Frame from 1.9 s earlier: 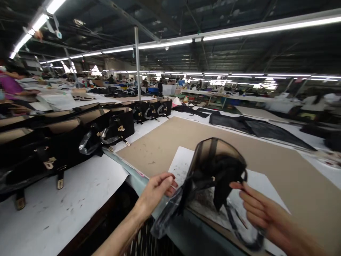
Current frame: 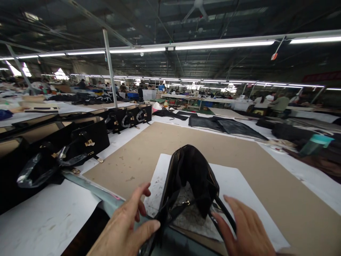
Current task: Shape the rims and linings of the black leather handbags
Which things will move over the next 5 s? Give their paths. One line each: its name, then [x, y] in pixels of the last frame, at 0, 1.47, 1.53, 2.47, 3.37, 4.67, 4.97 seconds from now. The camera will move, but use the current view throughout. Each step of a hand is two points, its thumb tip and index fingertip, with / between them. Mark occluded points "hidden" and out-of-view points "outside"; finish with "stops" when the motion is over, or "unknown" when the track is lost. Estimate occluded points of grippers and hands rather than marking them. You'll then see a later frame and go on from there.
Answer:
black leather handbag: [189, 181] [200, 188] [200, 188] [212, 193] [210, 189] [212, 188] [211, 186]
left hand: [151, 217]/[149, 186] [171, 168]/[179, 155] [172, 168]/[180, 153] [204, 171]/[206, 164] [208, 163]/[203, 163] stops
right hand: [217, 220]/[223, 200] [235, 201]/[221, 179] [235, 200]/[221, 179] [253, 206]/[237, 185] [245, 197]/[249, 181] [245, 177]/[242, 176] [245, 176]/[241, 176]

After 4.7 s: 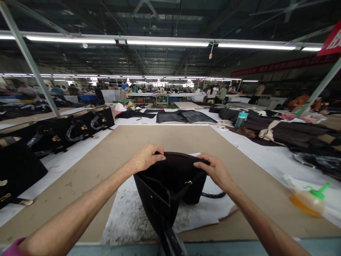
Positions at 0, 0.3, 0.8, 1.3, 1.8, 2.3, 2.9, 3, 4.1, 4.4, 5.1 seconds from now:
black leather handbag: [170, 185] [170, 183] [170, 184] [170, 184] [170, 184] [171, 184] [171, 183] [171, 183] [184, 191] [189, 199] [195, 202]
left hand: [165, 158]/[161, 160] [164, 158]/[161, 160] [163, 157]/[159, 155] [164, 156]/[166, 157] [164, 156]/[166, 156] [166, 155]/[167, 157] [167, 154]/[166, 158] [167, 154]/[167, 158] [155, 162]/[144, 142] [161, 172]/[149, 151] [162, 165]/[175, 161]
right hand: [196, 163]/[195, 163] [197, 162]/[195, 162] [196, 161]/[195, 165] [195, 160]/[195, 164] [195, 160]/[193, 159] [186, 158]/[190, 160] [183, 154]/[190, 159] [180, 153]/[186, 158] [179, 152]/[187, 158] [187, 160]/[198, 167] [191, 164]/[200, 173]

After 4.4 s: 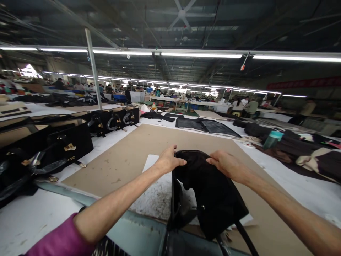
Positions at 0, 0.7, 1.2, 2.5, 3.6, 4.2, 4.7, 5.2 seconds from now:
black leather handbag: [207, 191] [211, 196] [211, 197] [212, 195] [211, 184] hidden hidden [217, 191]
stained white paper sheet: [168, 193] [168, 193] [168, 193] [168, 193] [168, 193] [183, 178] [194, 224] [190, 218]
left hand: [186, 163]/[175, 147] [186, 160]/[197, 159] [193, 160]/[192, 162] [191, 158]/[193, 151] [167, 166]/[171, 160] [162, 197]/[161, 198] outside/[160, 253] [161, 198]/[162, 184]
right hand: [208, 160]/[218, 168] [211, 165]/[218, 175] [211, 164]/[218, 173] [198, 157]/[200, 162] unknown

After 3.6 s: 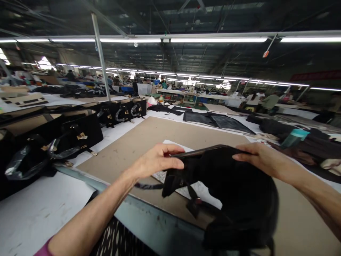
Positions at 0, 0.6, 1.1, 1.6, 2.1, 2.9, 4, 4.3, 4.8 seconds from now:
stained white paper sheet: [192, 181] [191, 173] [202, 219] [198, 214] stops
left hand: [179, 161]/[182, 154] [169, 189]/[168, 190] [164, 244]/[167, 241] [170, 192]/[172, 179] [195, 171]/[195, 167] [197, 164]/[197, 169] [197, 165]/[194, 170] [204, 167]/[201, 166] [204, 162]/[200, 165]

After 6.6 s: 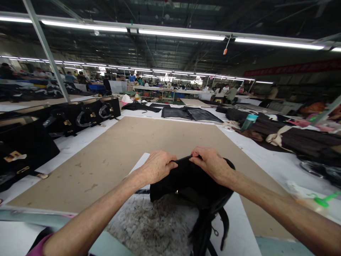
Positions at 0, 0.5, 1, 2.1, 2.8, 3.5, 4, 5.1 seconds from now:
black leather handbag: [194, 186] [200, 187] [204, 187] [196, 193] [195, 193] [195, 193] stops
left hand: [175, 165]/[171, 172] [193, 160]/[191, 161] [193, 161]/[192, 164] [184, 164]/[183, 166] [183, 163]/[183, 166] [183, 162]/[183, 165] [186, 159]/[184, 161] [196, 163]/[191, 162]
right hand: [193, 158]/[196, 162] [201, 160]/[200, 155] [207, 160]/[204, 158] [204, 159]/[199, 161] [203, 160]/[202, 164] [203, 162]/[202, 165] [205, 160]/[203, 162] [209, 163]/[209, 165]

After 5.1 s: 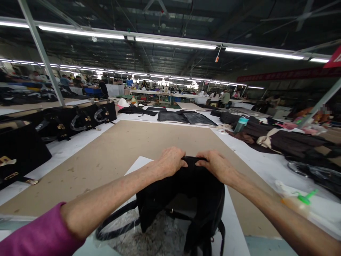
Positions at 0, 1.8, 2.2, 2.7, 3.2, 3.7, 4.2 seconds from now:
black leather handbag: [185, 191] [196, 160] [176, 173] [175, 178] [180, 176] [180, 174] [181, 171]
right hand: [199, 164]/[198, 166] [219, 155]/[219, 146] [184, 194]/[184, 195] [204, 205]/[205, 217] [217, 193]/[220, 183] [208, 178]/[208, 175] [209, 171]/[207, 168]

